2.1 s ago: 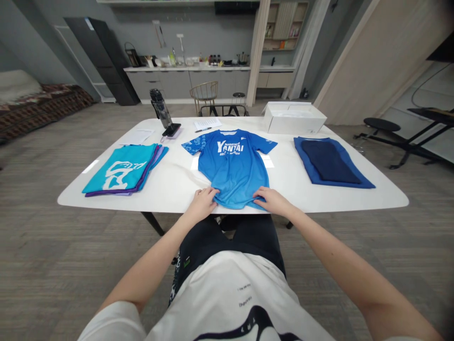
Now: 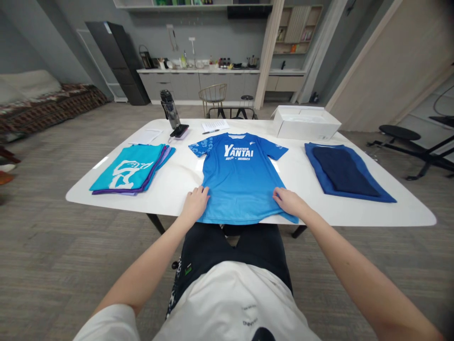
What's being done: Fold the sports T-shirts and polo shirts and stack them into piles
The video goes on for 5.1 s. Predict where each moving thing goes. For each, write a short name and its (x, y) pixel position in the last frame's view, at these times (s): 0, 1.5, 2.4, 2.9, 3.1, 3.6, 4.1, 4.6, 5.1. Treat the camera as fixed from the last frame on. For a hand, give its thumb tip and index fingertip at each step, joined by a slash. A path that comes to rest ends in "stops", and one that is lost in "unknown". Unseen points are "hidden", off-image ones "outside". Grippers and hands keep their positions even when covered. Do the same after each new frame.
left hand: (209, 196)/(209, 191) (219, 144)/(213, 142) (226, 139)/(223, 137) (228, 135)/(225, 133) (229, 134)/(227, 130) (227, 130)/(226, 131) (235, 135)/(233, 132) (225, 150)/(221, 145) (231, 167)/(229, 159)
right hand: (274, 196)/(274, 197) (260, 143)/(262, 144) (251, 137)/(254, 137) (247, 136)/(250, 133) (250, 133)/(251, 131) (252, 131)/(253, 133) (242, 135)/(243, 135) (259, 148)/(263, 144) (255, 165)/(258, 159)

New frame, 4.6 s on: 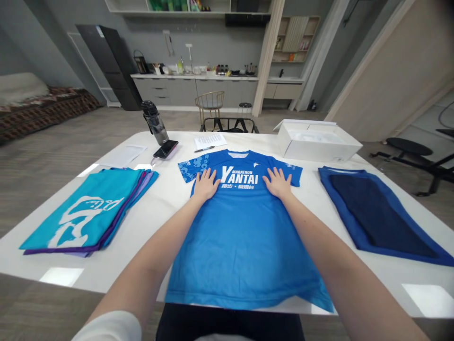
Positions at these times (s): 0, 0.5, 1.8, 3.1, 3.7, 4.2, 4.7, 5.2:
blue Yantai Marathon T-shirt: (240, 215) (239, 215) (243, 228) (239, 217) (239, 217) (241, 214) stops
left hand: (220, 180)/(216, 171) (228, 208)/(225, 193) (261, 307)/(257, 298) (234, 212)/(232, 197) (235, 188)/(232, 178) (229, 168)/(225, 161) (213, 161)/(201, 159) (256, 155)/(257, 153)
right hand: (263, 176)/(267, 169) (259, 202)/(263, 192) (326, 313)/(314, 305) (246, 207)/(247, 195) (241, 184)/(244, 176) (262, 164)/(268, 159) (269, 162)/(279, 161) (289, 165)/(288, 166)

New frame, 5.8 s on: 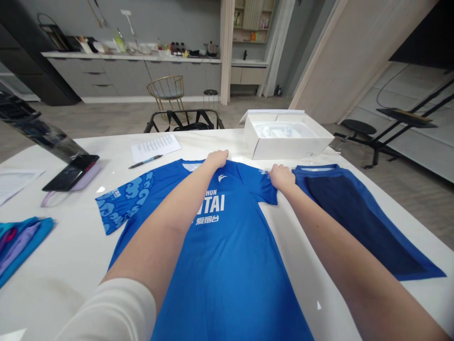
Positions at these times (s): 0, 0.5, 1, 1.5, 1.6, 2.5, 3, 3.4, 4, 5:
blue Yantai Marathon T-shirt: (211, 242) (208, 246) (180, 260) (189, 254) (188, 254) (184, 256) (182, 280) (182, 281) (176, 302) outside
right hand: (270, 171)/(274, 169) (259, 160)/(263, 165) (182, 159)/(183, 164) (209, 165)/(209, 165) (207, 166)/(210, 165) (206, 162)/(208, 155) (196, 211)/(196, 201) (217, 223)/(216, 210) (240, 324)/(249, 314) outside

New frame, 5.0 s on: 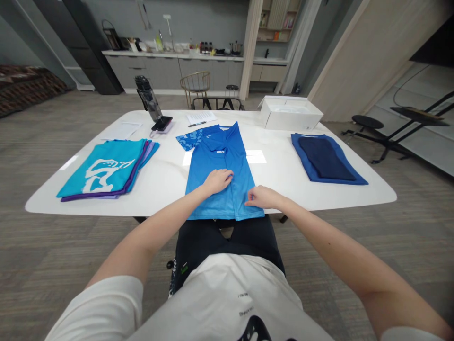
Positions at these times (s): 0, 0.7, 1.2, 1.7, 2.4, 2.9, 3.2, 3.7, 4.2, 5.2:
blue Yantai Marathon T-shirt: (221, 171) (220, 171) (220, 171) (220, 171) (219, 173) (220, 170) (220, 169) (220, 169) (218, 162) (226, 168)
left hand: (231, 178)/(233, 176) (234, 208)/(237, 209) (235, 205)/(234, 208) (227, 182)/(228, 184) (209, 134)/(207, 133) (209, 129)/(209, 131) (205, 130)/(204, 131) (183, 134)/(179, 135) (199, 113)/(197, 118) (217, 130)/(222, 131)
right hand: (246, 205)/(251, 203) (252, 216)/(251, 214) (252, 213)/(253, 214) (240, 187)/(242, 189) (234, 130)/(234, 130) (237, 126)/(238, 126) (238, 124)/(238, 123) (209, 127)/(207, 126) (212, 122)/(211, 123) (235, 135)/(237, 136)

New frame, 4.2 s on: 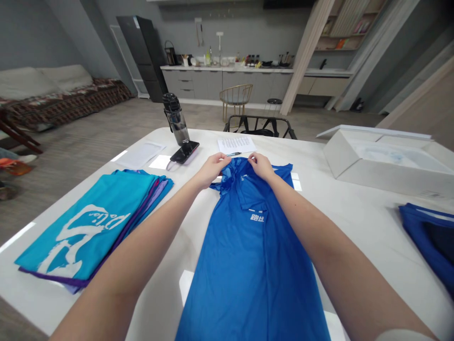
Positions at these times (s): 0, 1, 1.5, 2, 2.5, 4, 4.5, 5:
blue Yantai Marathon T-shirt: (250, 240) (261, 244) (264, 245) (265, 243) (264, 251) (276, 304) (282, 310) (286, 321)
left hand: (234, 158)/(228, 164) (255, 173)/(262, 174) (256, 165)/(257, 165) (251, 160)/(251, 158) (264, 191)/(267, 186) outside/(220, 336) outside outside
right hand: (249, 160)/(248, 160) (284, 189)/(286, 190) (290, 187)/(293, 182) (288, 178)/(286, 174) (279, 185)/(279, 182) (259, 272)/(253, 264) (265, 312)/(257, 298) (270, 332)/(263, 314)

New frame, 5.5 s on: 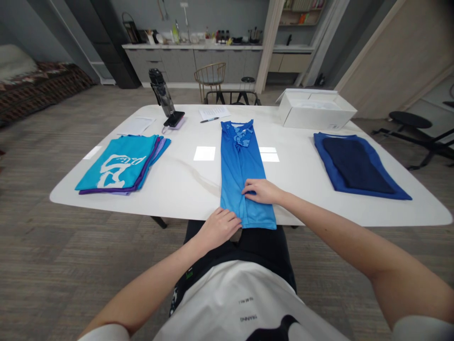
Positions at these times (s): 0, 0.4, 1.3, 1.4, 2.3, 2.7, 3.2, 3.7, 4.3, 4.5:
blue Yantai Marathon T-shirt: (243, 171) (244, 171) (244, 171) (244, 171) (244, 168) (242, 154) (242, 153) (242, 155) (241, 146) (241, 146)
left hand: (239, 225)/(239, 222) (224, 223)/(232, 222) (218, 211)/(224, 213) (218, 212)/(226, 215) (226, 197)/(228, 200) (230, 165)/(228, 164) (231, 155)/(227, 157) (229, 157)/(225, 158) (233, 134)/(228, 136) (232, 131)/(228, 133)
right hand: (246, 196)/(242, 195) (245, 201)/(244, 200) (250, 204)/(240, 207) (251, 203)/(242, 207) (270, 192)/(270, 194) (260, 168)/(259, 164) (255, 162)/(254, 163) (254, 157)/(259, 160) (252, 136)/(257, 138) (252, 135)/(255, 139)

